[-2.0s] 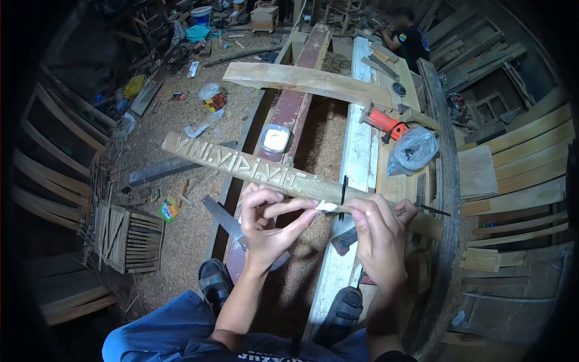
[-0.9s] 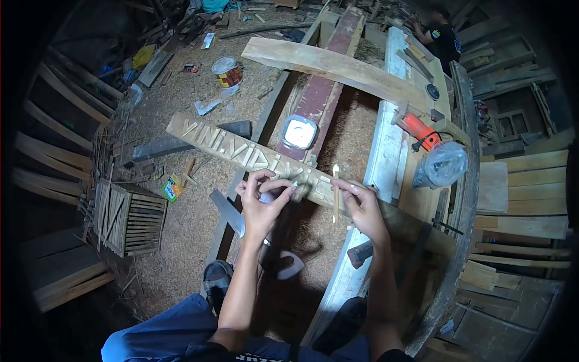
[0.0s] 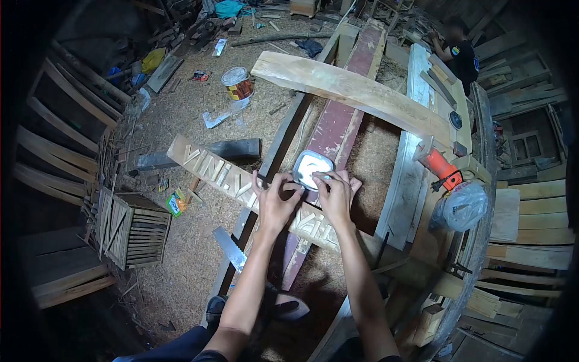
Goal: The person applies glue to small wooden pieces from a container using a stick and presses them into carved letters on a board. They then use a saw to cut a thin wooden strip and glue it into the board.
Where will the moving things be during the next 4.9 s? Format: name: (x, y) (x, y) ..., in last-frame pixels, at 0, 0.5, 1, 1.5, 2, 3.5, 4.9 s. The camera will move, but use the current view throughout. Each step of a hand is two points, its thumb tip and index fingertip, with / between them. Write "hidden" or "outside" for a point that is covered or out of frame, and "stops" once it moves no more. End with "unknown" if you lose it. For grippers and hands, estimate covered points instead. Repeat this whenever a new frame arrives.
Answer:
wooden glue applicator stick: (327, 179) (331, 173) (327, 176) (326, 177) (325, 177) (342, 178) outside
small wooden piece: (303, 188) (306, 192) (306, 193) (303, 193) (303, 195) (306, 194) outside
left hand: (301, 188)/(291, 176) (304, 193)/(295, 178) (304, 193)/(294, 178) (301, 194)/(290, 179) (301, 196)/(290, 179) (304, 195)/(292, 180) outside
right hand: (316, 176)/(314, 174) (319, 177)/(319, 178) (316, 180)/(318, 181) (320, 179)/(322, 180) (320, 181)/(324, 184) (332, 177)/(328, 176) outside

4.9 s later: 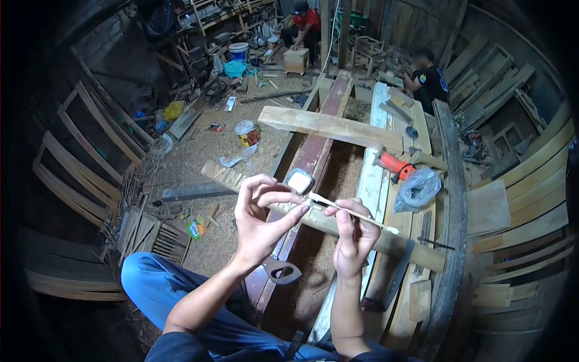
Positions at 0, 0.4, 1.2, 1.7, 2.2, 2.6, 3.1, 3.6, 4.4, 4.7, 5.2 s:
wooden glue applicator stick: (353, 214) (365, 222) (360, 241) (358, 250) (364, 250) (369, 255) (367, 252) (363, 258) (365, 256) (367, 259) (369, 251)
small wooden piece: (308, 203) (315, 208) (316, 220) (314, 224) (317, 227) (318, 230) (317, 233) (315, 234) (318, 235) stops
left hand: (304, 207)/(275, 178) (311, 212)/(285, 183) (306, 227)/(285, 198) (308, 230)/(285, 205) (309, 233)/(284, 209) (308, 235)/(288, 212) (308, 237)/(283, 215) (308, 237)/(281, 218) (310, 236)/(286, 218) (312, 238)/(293, 220) (315, 239)/(289, 218)
right hand: (337, 211)/(335, 200) (354, 221)/(355, 209) (345, 237)/(344, 228) (339, 245)/(341, 236) (346, 248)/(349, 238) (350, 252)/(352, 242) (350, 249)/(351, 240) (347, 254)/(348, 244) (346, 250)/(349, 245) (348, 254)/(351, 247) (352, 246)/(354, 241)

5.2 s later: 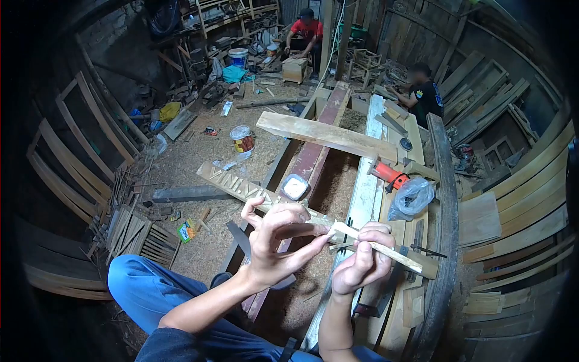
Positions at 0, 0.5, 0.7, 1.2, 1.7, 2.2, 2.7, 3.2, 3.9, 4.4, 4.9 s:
wooden glue applicator stick: (377, 246) (374, 248) (372, 247) (355, 201) (305, 195) (301, 182) stops
small wooden piece: (330, 233) (327, 230) (326, 228) (277, 195) (268, 204) (272, 197) (277, 196) (286, 197) (308, 205) (306, 214) (307, 216)
left hand: (321, 236)/(300, 212) (317, 235)/(293, 209) (316, 232)/(289, 205) (274, 200)/(246, 190) (266, 205)/(252, 202) (270, 199)/(258, 195) (277, 197)/(265, 193) (286, 198)/(273, 193) (303, 206)/(286, 195) (303, 218)/(287, 205) (304, 219)/(290, 204)
right hand: (361, 241)/(362, 236) (359, 248)/(361, 239) (360, 245)/(361, 236) (346, 198)/(343, 195) (299, 197)/(301, 198) (298, 184)/(302, 185) (300, 187)/(306, 184) (300, 188)/(304, 188) (315, 210)/(317, 205) (306, 218)/(310, 212) (308, 218)/(310, 213)

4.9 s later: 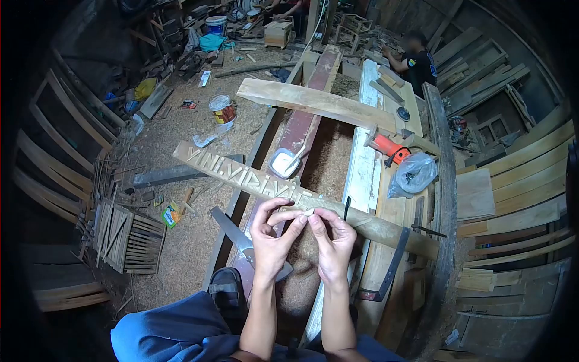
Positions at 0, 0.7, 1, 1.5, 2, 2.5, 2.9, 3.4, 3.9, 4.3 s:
small wooden piece: (308, 213) (310, 207) (315, 207) (340, 204) (334, 206) (312, 210) (308, 211) (304, 210) (301, 206) (297, 202)
left hand: (306, 217)/(286, 198) (306, 211)/(289, 200) (312, 213)/(294, 200) (288, 223)/(280, 212) (309, 215)/(304, 208) (281, 215)/(278, 209) (281, 212)/(280, 204) (286, 214)/(284, 204) (283, 207)/(282, 202) (293, 208)/(294, 202)
right hand: (311, 215)/(312, 208) (311, 212)/(314, 203) (317, 211)/(320, 202) (341, 207)/(340, 199) (334, 208)/(336, 202) (312, 212)/(313, 204) (308, 214)/(311, 206) (304, 212)/(308, 205) (305, 207)/(305, 202) (303, 204)/(303, 199)

